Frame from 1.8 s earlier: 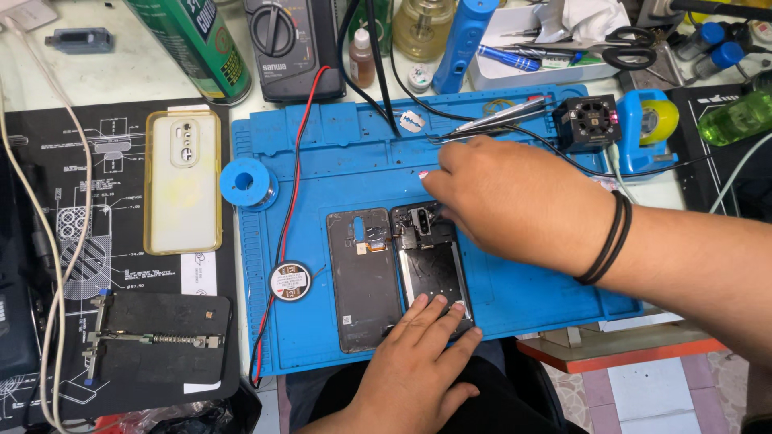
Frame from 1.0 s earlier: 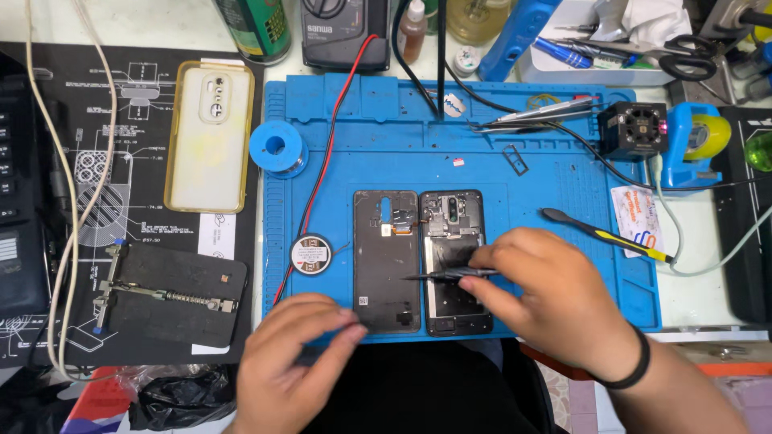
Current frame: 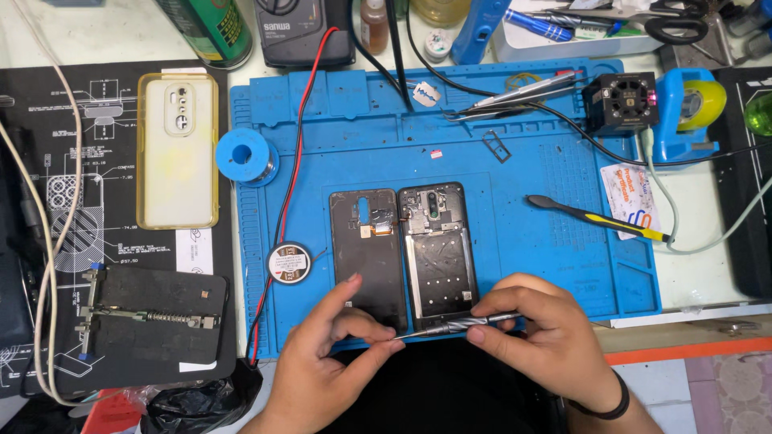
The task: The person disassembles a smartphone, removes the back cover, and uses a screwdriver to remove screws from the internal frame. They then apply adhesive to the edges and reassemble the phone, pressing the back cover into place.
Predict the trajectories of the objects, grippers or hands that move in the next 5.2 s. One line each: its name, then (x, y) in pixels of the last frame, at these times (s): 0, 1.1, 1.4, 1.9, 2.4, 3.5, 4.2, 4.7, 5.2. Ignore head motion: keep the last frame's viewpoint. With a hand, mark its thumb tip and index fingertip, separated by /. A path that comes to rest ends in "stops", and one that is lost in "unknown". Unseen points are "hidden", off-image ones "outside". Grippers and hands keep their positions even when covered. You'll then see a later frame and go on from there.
silver precision screwdriver: (461, 324) (532, 260) (535, 235) (526, 238) stops
left hand: (390, 352)/(355, 275) (366, 155)/(351, 129) (363, 325)/(348, 301) (387, 342)/(367, 306) (378, 344)/(359, 309) (385, 314)/(357, 315) (385, 299)/(359, 301) unknown
right hand: (474, 334)/(478, 312) (534, 269)/(547, 258) (544, 258)/(554, 247) (468, 354)/(483, 307) (432, 404)/(431, 368) (334, 300)/(312, 274) outside outside unknown

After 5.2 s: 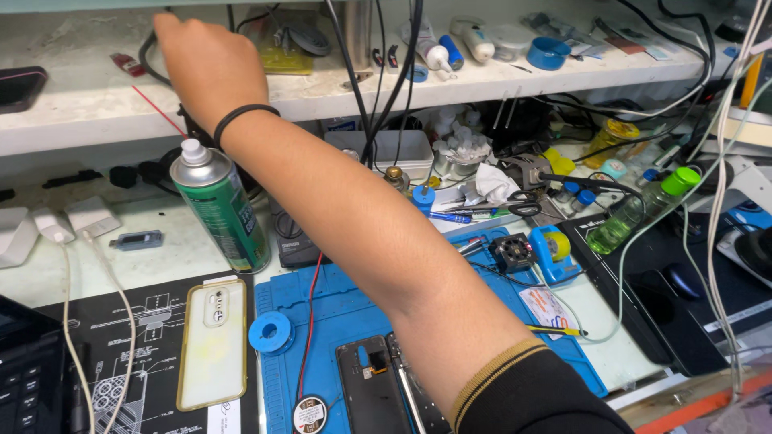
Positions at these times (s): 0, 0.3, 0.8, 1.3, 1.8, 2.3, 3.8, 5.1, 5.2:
silver and yellow glue tube: hidden (161, 28) outside outside outside outside (526, 417) (511, 390) (510, 386)
left hand: (347, 431)/(331, 423) (343, 419)/(328, 407) outside outside outside outside outside outside outside
right hand: (161, 25)/(154, 9) (142, 68)/(132, 37) (486, 427)/(468, 381) outside outside outside outside/(498, 417) (484, 402)/(486, 386) (483, 400)/(486, 384)

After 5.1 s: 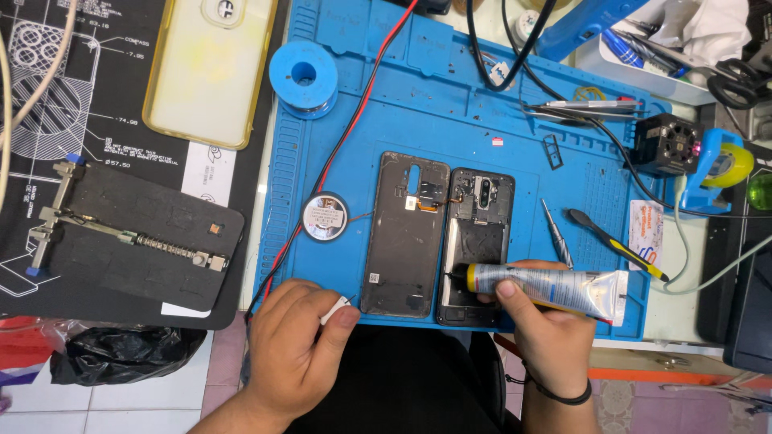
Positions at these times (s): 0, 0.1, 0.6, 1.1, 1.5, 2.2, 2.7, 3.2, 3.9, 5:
silver and yellow glue tube: (543, 287) (544, 283) (541, 271) (542, 255) (542, 247) (545, 234) (603, 204) (549, 185) (552, 183) (579, 188)
right hand: (505, 283)/(514, 269) (505, 280)/(514, 267) (504, 267)/(514, 252) (505, 250)/(514, 238) (505, 241)/(512, 229) (508, 225)/(516, 213) (569, 198)/(555, 194) (512, 186)/(503, 187) (516, 178)/(510, 174) (543, 181)/(534, 180)

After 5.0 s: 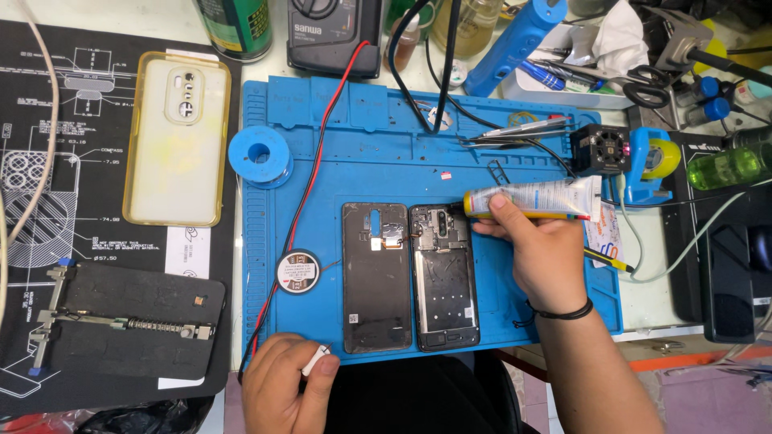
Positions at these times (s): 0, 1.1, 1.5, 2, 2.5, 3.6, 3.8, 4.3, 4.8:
silver and yellow glue tube: (532, 200) (547, 213) (550, 224) (550, 241) (550, 254) (550, 286) (547, 292) (549, 305) (548, 316)
small white glue cap: (315, 360) (301, 360) (300, 359) (296, 357) (293, 358) (288, 356) stops
left hand: (334, 356)/(322, 353) (320, 355)/(309, 352) (318, 354)/(307, 351) (315, 352)/(304, 349) (311, 352)/(302, 349) stops
right hand: (499, 199)/(493, 198) (517, 211)/(511, 209) (518, 223)/(512, 219) (515, 241)/(511, 238) (517, 257)/(513, 249) (515, 291)/(513, 281) (513, 298)/(514, 289) (515, 313)/(511, 303) (515, 325)/(515, 313)

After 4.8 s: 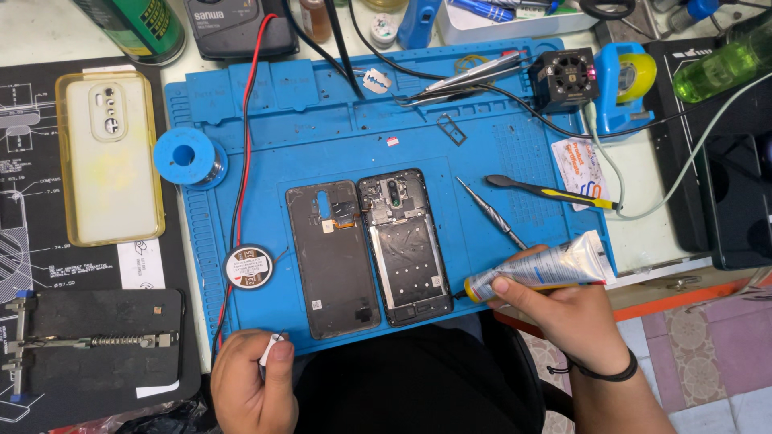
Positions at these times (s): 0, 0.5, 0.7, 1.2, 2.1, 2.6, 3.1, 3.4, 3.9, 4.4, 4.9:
silver and yellow glue tube: (536, 269) (534, 280) (530, 280) (512, 277) (482, 281) (522, 255) (479, 274) (476, 274) (481, 277) (485, 279) (201, 184)
small white glue cap: (269, 350) (270, 350) (271, 350) (276, 350) (284, 350) (272, 374) hidden hidden hidden (388, 343) (271, 295)
left hand: (288, 340)/(282, 343) (287, 342)/(281, 345) (288, 342)/(282, 344) (293, 341)/(287, 344) (303, 342)/(291, 342) (298, 364)/(294, 361) (344, 335)/(359, 345) (347, 330)/(358, 342) (354, 332)/(364, 340) (406, 357)/(386, 320) (215, 278)/(178, 239)
right hand: (502, 284)/(502, 271) (498, 296)/(501, 288) (495, 296)/(496, 288) (477, 298)/(478, 288) (449, 305)/(450, 292) (489, 279)/(480, 256) (449, 305)/(450, 259) (446, 306)/(448, 259) (442, 311)/(447, 263) (444, 317)/(441, 287) (432, 309)/(412, 280)

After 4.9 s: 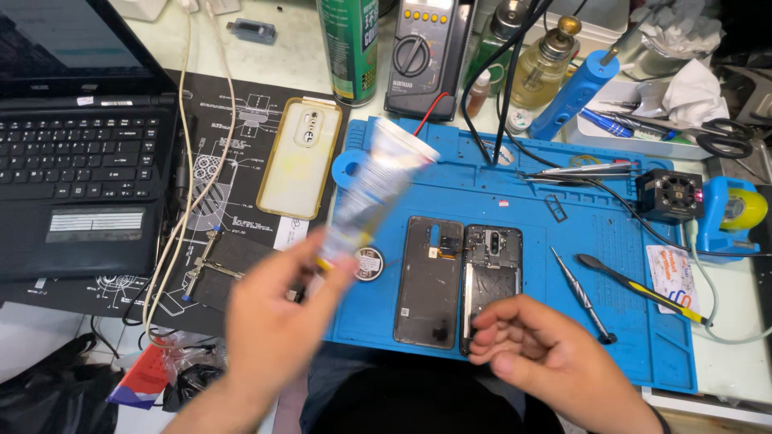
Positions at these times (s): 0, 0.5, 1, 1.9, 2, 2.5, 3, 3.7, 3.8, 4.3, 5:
silver and yellow glue tube: (372, 193) (232, 112) (236, 120) stops
small white glue cap: (380, 291) (309, 226) (248, 170) stops
dark phone back cover: (429, 282) (429, 282) (431, 284) (430, 284) (445, 289) (494, 293) stops
left hand: (348, 263)/(331, 227) (254, 145)/(212, 120) (406, 374)/(392, 308) (419, 377)/(402, 324) (435, 387)/(421, 329) (478, 385)/(451, 323) (488, 386)/(449, 317) (492, 373)/(454, 306) (492, 373)/(455, 307) (502, 388)/(467, 307) (500, 323)/(470, 260)
right hand: (500, 359)/(485, 328) (554, 341)/(544, 334) (446, 232)/(439, 220) (439, 215)/(431, 216) (459, 212)/(447, 212) (527, 237)/(513, 211) (509, 245)/(497, 229) (501, 244)/(495, 228) (502, 245)/(496, 228) (495, 245)/(488, 230) (473, 257)/(469, 231)

